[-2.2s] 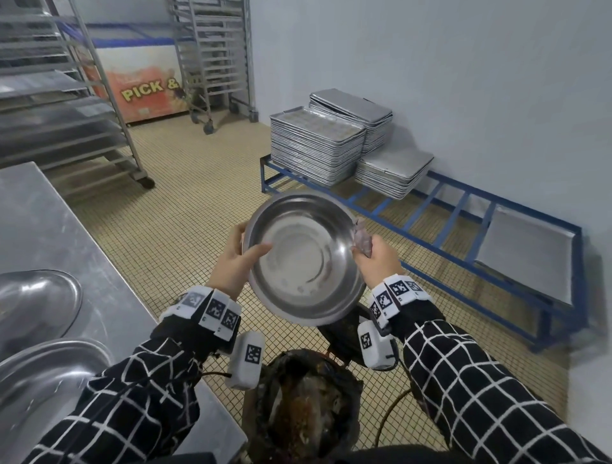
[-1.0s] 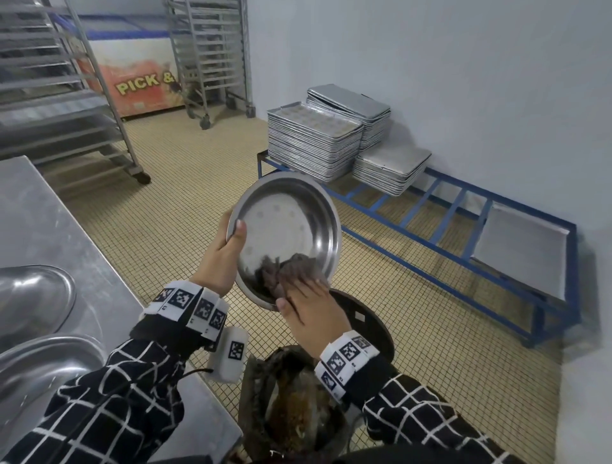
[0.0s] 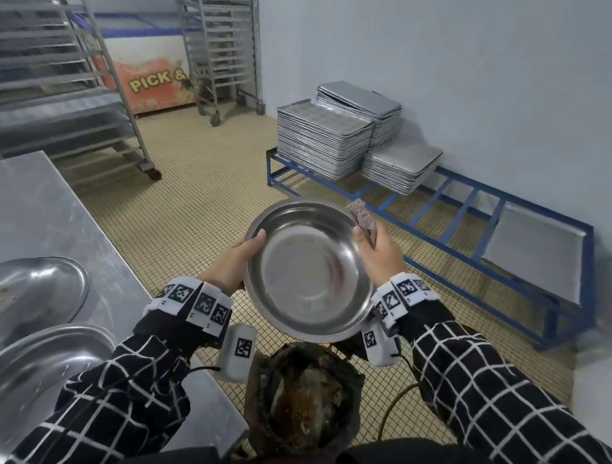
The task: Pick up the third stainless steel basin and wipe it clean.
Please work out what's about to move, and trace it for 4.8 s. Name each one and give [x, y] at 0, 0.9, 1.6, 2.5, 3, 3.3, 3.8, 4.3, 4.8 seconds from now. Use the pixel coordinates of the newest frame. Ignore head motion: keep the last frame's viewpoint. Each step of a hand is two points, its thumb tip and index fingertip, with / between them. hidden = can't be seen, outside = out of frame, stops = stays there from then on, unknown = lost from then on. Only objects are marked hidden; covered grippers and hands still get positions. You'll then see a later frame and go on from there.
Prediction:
stainless steel basin with barcode sticker: [309, 270] [296, 238] [303, 227] [310, 293] [299, 230] [284, 242] [282, 245] [287, 253] [308, 285]
grey-pink cloth: [362, 220] [324, 245] [301, 262] [354, 246] [363, 229] [335, 243] [299, 270] [318, 255] [327, 267]
left hand: [268, 233]/[278, 251] [256, 225]/[266, 227] [257, 205]/[255, 197] [277, 249]/[285, 265] [269, 247]/[264, 230] [244, 228]/[248, 218] [236, 215]/[250, 211] [242, 222]/[258, 223] [264, 251]/[277, 270]
right hand: [353, 233]/[359, 226] [317, 254]/[313, 256] [286, 289]/[282, 276] [352, 256]/[355, 261] [361, 240]/[359, 249] [327, 256]/[329, 249] [287, 304]/[287, 287] [313, 283]/[312, 266] [339, 248]/[340, 226]

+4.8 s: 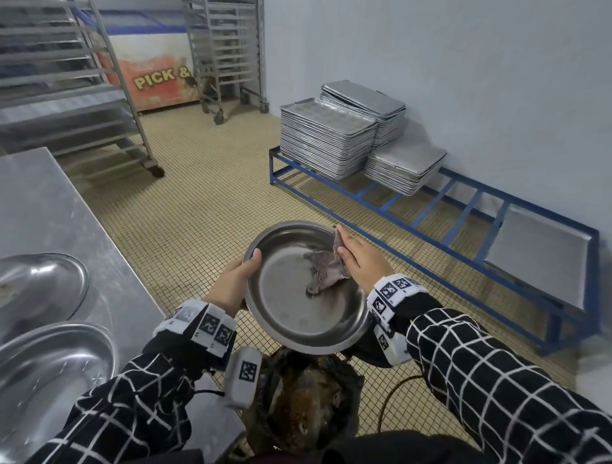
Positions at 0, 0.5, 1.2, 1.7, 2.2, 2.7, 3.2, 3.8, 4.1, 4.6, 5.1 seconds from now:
stainless steel basin with barcode sticker: [308, 287] [311, 256] [314, 241] [321, 233] [315, 260] [314, 235] [300, 228] [310, 240] [292, 242] [323, 275] [320, 261]
grey-pink cloth: [327, 269] [346, 265] [354, 262] [358, 260] [360, 259] [358, 249] [335, 260] [322, 234] [295, 281] [368, 256] [369, 250]
left hand: [263, 251]/[276, 271] [263, 240]/[273, 240] [278, 246]/[274, 241] [279, 231]/[285, 235] [259, 228]/[282, 233] [272, 229]/[278, 228] [256, 226]/[265, 230] [267, 231]/[272, 225] [247, 223]/[254, 220] [283, 242]/[288, 250] [279, 235]/[291, 248]
right hand: [340, 249]/[341, 227] [367, 252]/[362, 257] [370, 250]/[367, 251] [376, 250]/[374, 250] [376, 240]/[369, 242] [369, 240]/[367, 236] [348, 260]/[341, 265] [315, 264]/[306, 246] [293, 309]/[291, 289] [362, 254]/[355, 256] [366, 269]/[358, 257]

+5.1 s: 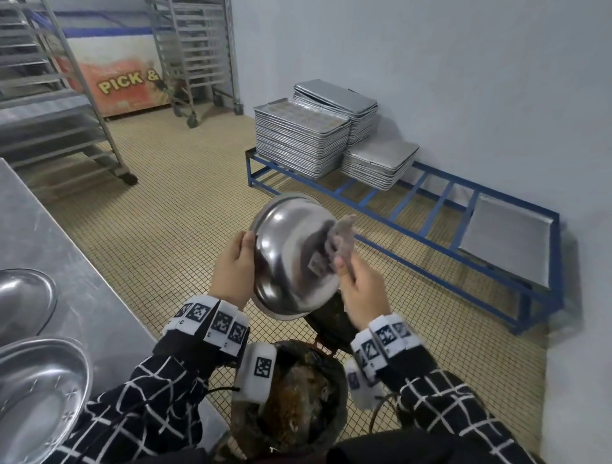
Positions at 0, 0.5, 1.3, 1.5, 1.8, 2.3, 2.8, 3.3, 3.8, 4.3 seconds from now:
stainless steel basin with barcode sticker: [294, 255] [283, 241] [272, 240] [279, 247] [286, 255] [283, 282] [282, 274] [300, 276] [290, 292] [289, 275]
grey-pink cloth: [339, 241] [325, 215] [323, 234] [294, 233] [344, 228] [316, 223] [311, 219] [358, 242] [327, 222] [330, 232]
left hand: [252, 232]/[264, 245] [235, 213]/[251, 214] [223, 212]/[237, 214] [233, 216]/[251, 222] [239, 217]/[257, 227] [253, 231]/[267, 246] [265, 233]/[264, 252] [255, 249]/[258, 248] [264, 243]/[274, 257] [252, 230]/[267, 245]
right hand: [337, 260]/[330, 249] [318, 235]/[331, 200] [306, 260]/[320, 223] [279, 260]/[291, 220] [343, 235]/[345, 220] [315, 243]/[313, 229] [315, 232]/[315, 213] [357, 240]/[347, 244] [320, 239]/[325, 226] [330, 242]/[332, 225]

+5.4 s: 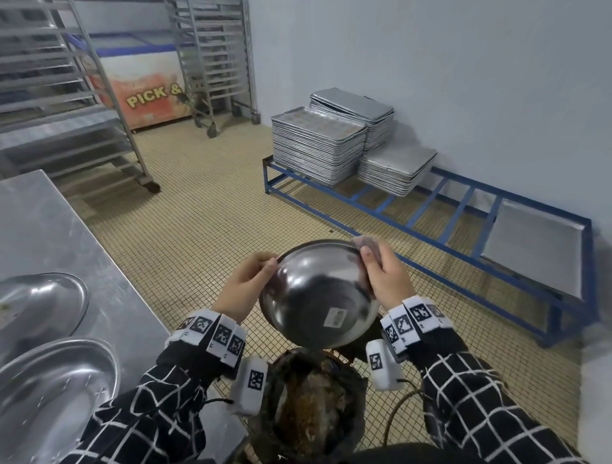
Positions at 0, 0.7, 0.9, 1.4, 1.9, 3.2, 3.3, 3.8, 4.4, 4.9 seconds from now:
stainless steel basin with barcode sticker: [319, 293] [301, 289] [306, 280] [310, 276] [322, 284] [309, 279] [314, 273] [324, 275] [257, 282] [17, 442]
grey-pink cloth: [366, 246] [334, 233] [351, 247] [364, 240] [373, 236] [342, 230] [353, 230] [380, 287] [331, 334] [146, 446]
left hand: [275, 260]/[283, 264] [274, 237]/[288, 254] [270, 233]/[284, 249] [271, 236]/[283, 254] [275, 252]/[283, 260] [284, 242]/[297, 260] [277, 238]/[292, 256] [280, 253]/[279, 271] [203, 325]/[199, 299] outside
right hand: [364, 245]/[357, 244] [334, 252]/[333, 238] [350, 255]/[352, 236] [366, 247]/[357, 236] [366, 239]/[361, 241] [339, 251]/[343, 224] [357, 244]/[357, 226] [372, 257]/[356, 256] [319, 282]/[312, 283] [75, 429]/[69, 396]

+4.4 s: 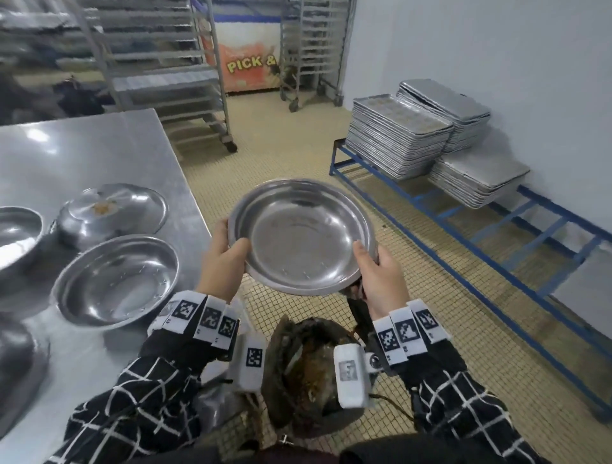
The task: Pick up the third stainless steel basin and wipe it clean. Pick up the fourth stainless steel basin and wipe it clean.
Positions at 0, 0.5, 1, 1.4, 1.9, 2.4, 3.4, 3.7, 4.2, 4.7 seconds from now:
stainless steel basin with barcode sticker: [301, 235] [102, 292] outside outside outside outside outside stops
grey-pink cloth: [356, 290] [191, 314] hidden hidden hidden outside outside outside outside outside
left hand: [250, 246]/[252, 223] outside outside outside outside outside outside outside outside outside
right hand: [357, 240]/[351, 242] [150, 280]/[149, 260] outside outside outside outside outside outside outside outside

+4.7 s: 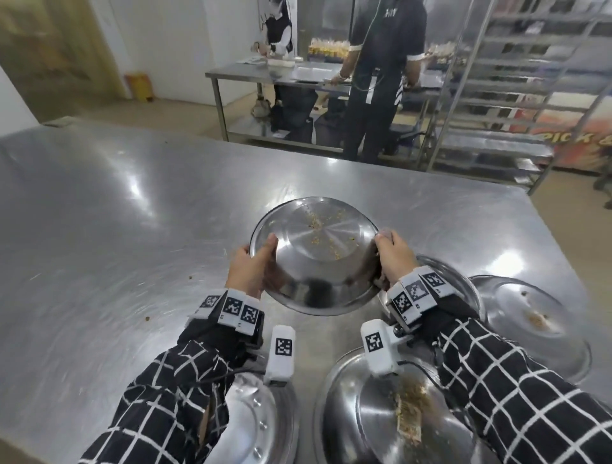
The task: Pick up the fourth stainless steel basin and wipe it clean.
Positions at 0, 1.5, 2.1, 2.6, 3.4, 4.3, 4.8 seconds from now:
grey-pink cloth: [384, 236] hidden hidden outside outside outside outside
stainless steel basin: [318, 255] outside outside outside outside outside outside
left hand: [277, 229]/[270, 244] outside outside outside outside outside outside

